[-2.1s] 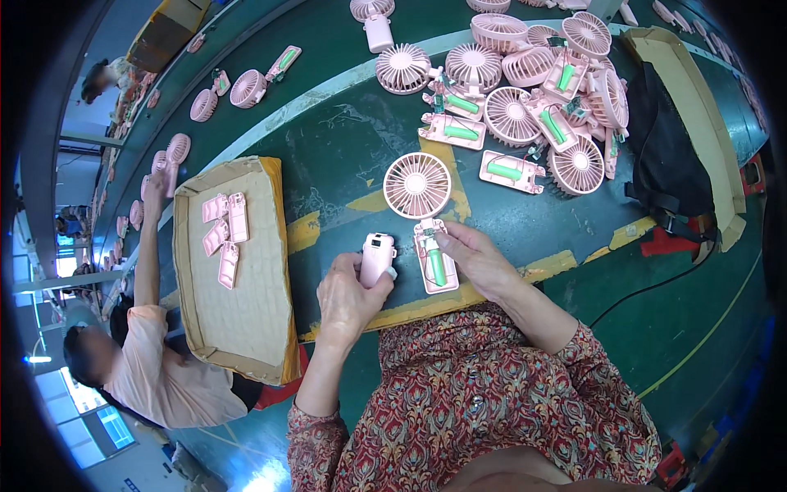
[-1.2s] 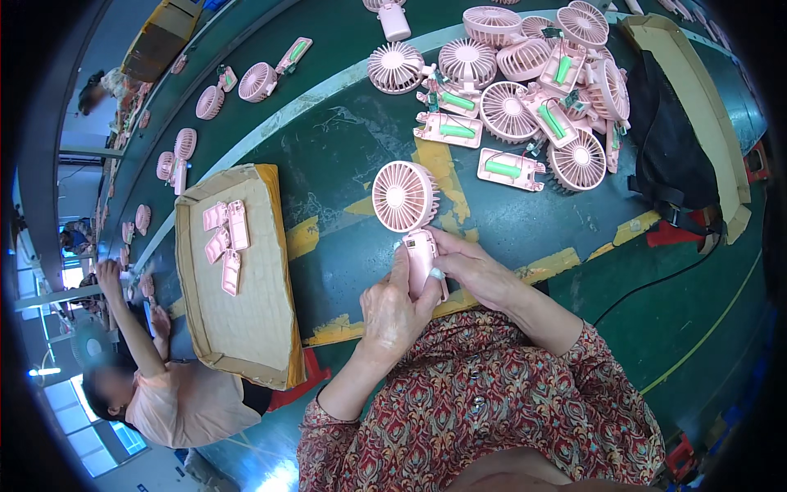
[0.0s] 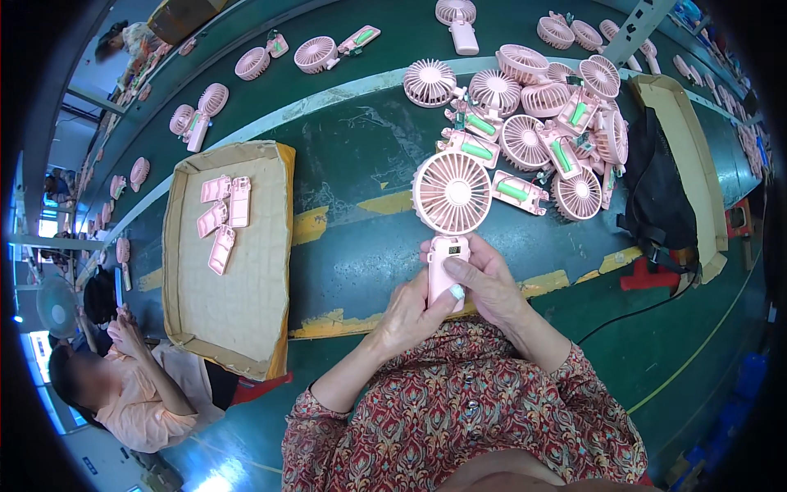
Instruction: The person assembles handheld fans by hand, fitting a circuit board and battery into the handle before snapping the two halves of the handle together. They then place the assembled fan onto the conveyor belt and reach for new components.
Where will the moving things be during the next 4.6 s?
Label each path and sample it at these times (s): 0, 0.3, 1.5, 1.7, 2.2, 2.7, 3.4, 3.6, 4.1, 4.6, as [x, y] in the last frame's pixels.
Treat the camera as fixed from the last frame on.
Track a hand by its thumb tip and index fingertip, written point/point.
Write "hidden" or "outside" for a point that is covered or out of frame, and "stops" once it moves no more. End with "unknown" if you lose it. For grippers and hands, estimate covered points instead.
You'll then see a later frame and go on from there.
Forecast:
pink handheld fan with green battery: [450, 221] [455, 220] outside [313, 3] [363, 29] stops
pink handle cover: [446, 271] [448, 268] [278, 60] [305, 56] [351, 45] stops
pink handheld fan with green battery: [331, 50] [331, 50] [331, 50] [331, 50] [387, 12] outside [328, 212] [364, 260] [396, 266] [406, 262]
left hand: [453, 291]/[445, 277] [449, 287]/[442, 277] [290, 101]/[276, 99] [305, 93]/[294, 83] [383, 38]/[352, 45] outside [303, 179]/[305, 149] [346, 236]/[339, 180] [382, 223]/[368, 194] [393, 223]/[386, 201]
right hand: [447, 261]/[436, 234] [453, 256]/[438, 235] [386, 198]/[379, 194] [387, 202]/[380, 198] [388, 208]/[380, 200] [389, 198]/[383, 190] [433, 235]/[410, 222] [440, 228]/[418, 242] [426, 279]/[413, 273] [432, 271]/[419, 277]

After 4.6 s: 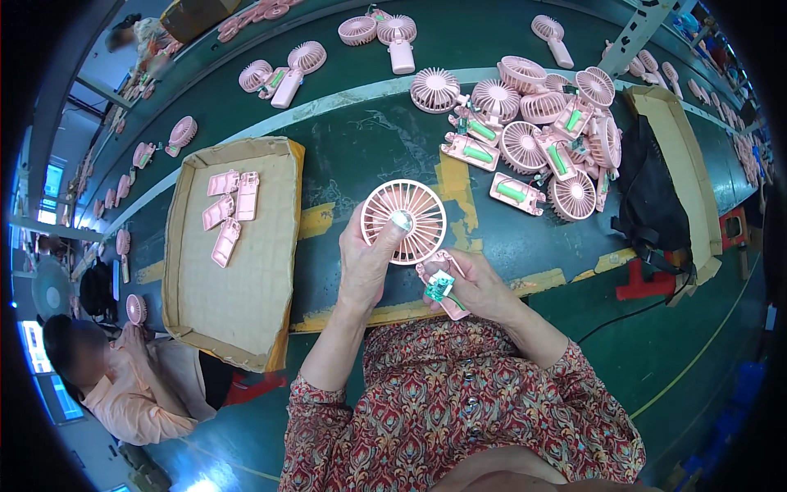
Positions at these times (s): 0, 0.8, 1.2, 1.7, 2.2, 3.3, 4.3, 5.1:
pink handheld fan with green battery: [416, 242] [430, 227] stops
left hand: [400, 214]/[393, 196] [424, 256]/[422, 248] [415, 254]/[415, 247] [420, 258]/[420, 252] [422, 262]/[421, 255] [425, 266]/[436, 247] [433, 268]/[444, 250] [264, 199]/[253, 182]
right hand: [435, 264]/[421, 271] [439, 239]/[431, 258] [455, 230]/[432, 247] [451, 228]/[430, 247] [449, 236]/[433, 250] [444, 250]/[427, 249] [451, 249]/[433, 248] [454, 241]/[435, 247]

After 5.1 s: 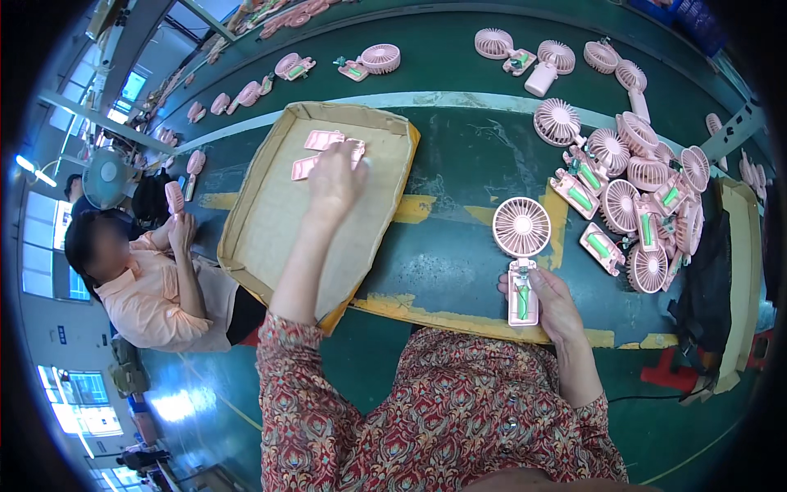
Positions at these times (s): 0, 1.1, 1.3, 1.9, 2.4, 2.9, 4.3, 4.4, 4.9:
pink handheld fan with green battery: [521, 251] [524, 246] [525, 245] [522, 246] [522, 243] [519, 245] [542, 251] [543, 252] [540, 236]
pink handle cover: [355, 154] [469, 252] [472, 255] [500, 285] [513, 284] [513, 285] [523, 288] [524, 289] [523, 270]
left hand: [363, 168]/[356, 147] [453, 277]/[443, 246] [461, 280]/[443, 253] [484, 312]/[479, 267] [498, 313]/[485, 268] [502, 317]/[485, 276] [513, 308]/[507, 300] [512, 312]/[505, 300] [509, 297]/[509, 290]
right hand: [533, 269]/[513, 268] [522, 272]/[504, 267] [521, 271]/[504, 267] [519, 276]/[504, 266] [517, 285]/[503, 261] [509, 293]/[497, 263] [528, 281]/[520, 256] [528, 283]/[519, 259] [524, 261]/[516, 244]

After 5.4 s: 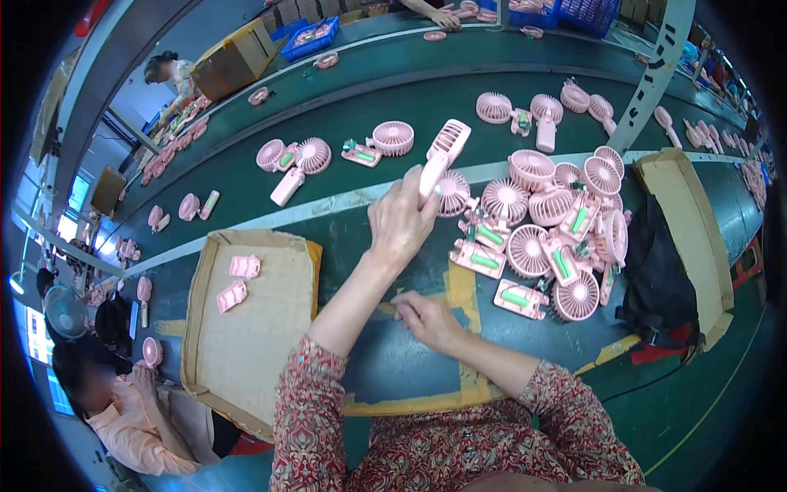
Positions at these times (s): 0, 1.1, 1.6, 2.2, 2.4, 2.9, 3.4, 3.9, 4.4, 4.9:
pink handheld fan with green battery: [443, 154] [474, 117] stops
pink handle cover: [432, 177] [471, 133] stops
pink handheld fan with green battery: [382, 141] [406, 140] [396, 321] [371, 353] [374, 356] [385, 359] [372, 344] [392, 362] [406, 362] [406, 355]
left hand: [431, 192]/[420, 171] [420, 150]/[401, 126] [396, 344]/[380, 305] [340, 375]/[341, 356] [366, 374]/[340, 342] [375, 379]/[354, 349] [358, 352]/[333, 312] [372, 390]/[361, 331] [390, 389]/[381, 326] [395, 351]/[381, 299]
right hand: [403, 307]/[397, 302] [397, 312]/[394, 306] [421, 335]/[412, 325] [395, 329]/[387, 303] [389, 338]/[384, 312] [440, 314]/[438, 291] [424, 355]/[426, 333] [448, 331]/[430, 333] [445, 326]/[437, 343] [433, 380]/[425, 374]

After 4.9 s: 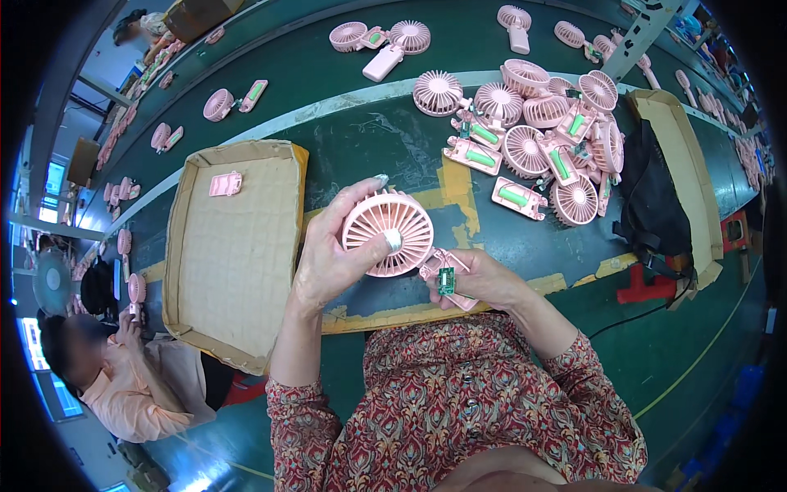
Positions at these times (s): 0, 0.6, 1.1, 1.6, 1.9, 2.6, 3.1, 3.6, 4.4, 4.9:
pink handheld fan with green battery: [406, 248] [413, 255] [423, 232] [424, 235] [424, 235] [421, 239] [420, 240] [419, 240] [418, 237] [432, 234]
left hand: [395, 240]/[378, 185] [402, 240]/[396, 192] [435, 272]/[430, 255] [412, 265]/[409, 261] [408, 263]/[408, 257] [414, 266]/[413, 261] [415, 270]/[413, 264] [420, 276]/[431, 254] [423, 275]/[433, 243] [256, 200]/[255, 179]
right hand: [435, 282]/[424, 278] [428, 286]/[420, 283] [439, 248]/[424, 255] [442, 245]/[426, 256] [445, 235]/[425, 253] [440, 243]/[424, 254] [437, 249]/[424, 260] [433, 266]/[420, 261] [436, 258]/[425, 261] [448, 248]/[432, 255]

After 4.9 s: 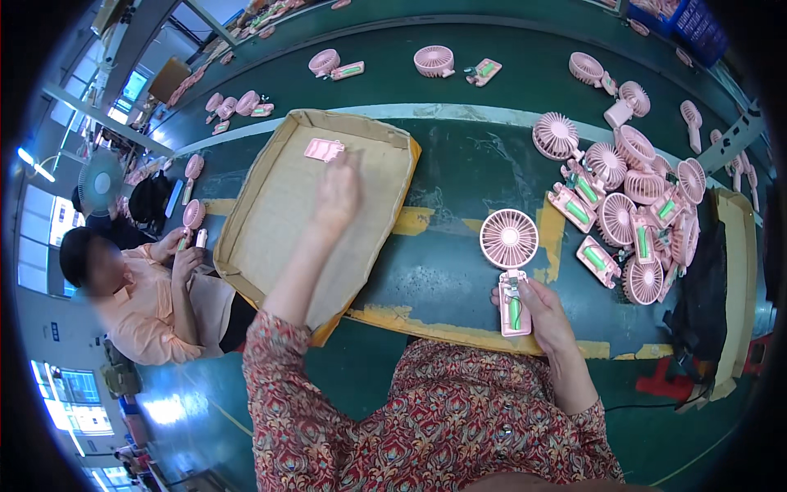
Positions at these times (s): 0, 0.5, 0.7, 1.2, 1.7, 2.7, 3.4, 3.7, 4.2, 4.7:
pink handheld fan with green battery: [512, 263] [513, 252] [518, 255] [515, 255] [513, 255] [505, 255] [528, 258] [537, 263] [532, 258] [521, 195]
pink handle cover: [323, 150] [325, 144] [381, 153] [464, 268] [491, 285] [503, 294] [514, 293] [518, 301] [517, 295] [498, 221]
left hand: [352, 173]/[357, 153] [317, 159]/[317, 148] [372, 170]/[376, 160] [450, 296]/[445, 252] [487, 310]/[464, 279] [497, 325]/[482, 283] [510, 305]/[493, 297] [516, 315]/[502, 304] [511, 311]/[504, 301] [493, 240]/[499, 234]
right hand: [522, 282]/[504, 283] [522, 271]/[502, 268] [523, 274]/[503, 271] [521, 274]/[505, 266] [519, 290]/[506, 264] [505, 306]/[499, 268] [525, 284]/[512, 267] [529, 288]/[519, 267] [522, 281]/[516, 265] [529, 212]/[503, 211]

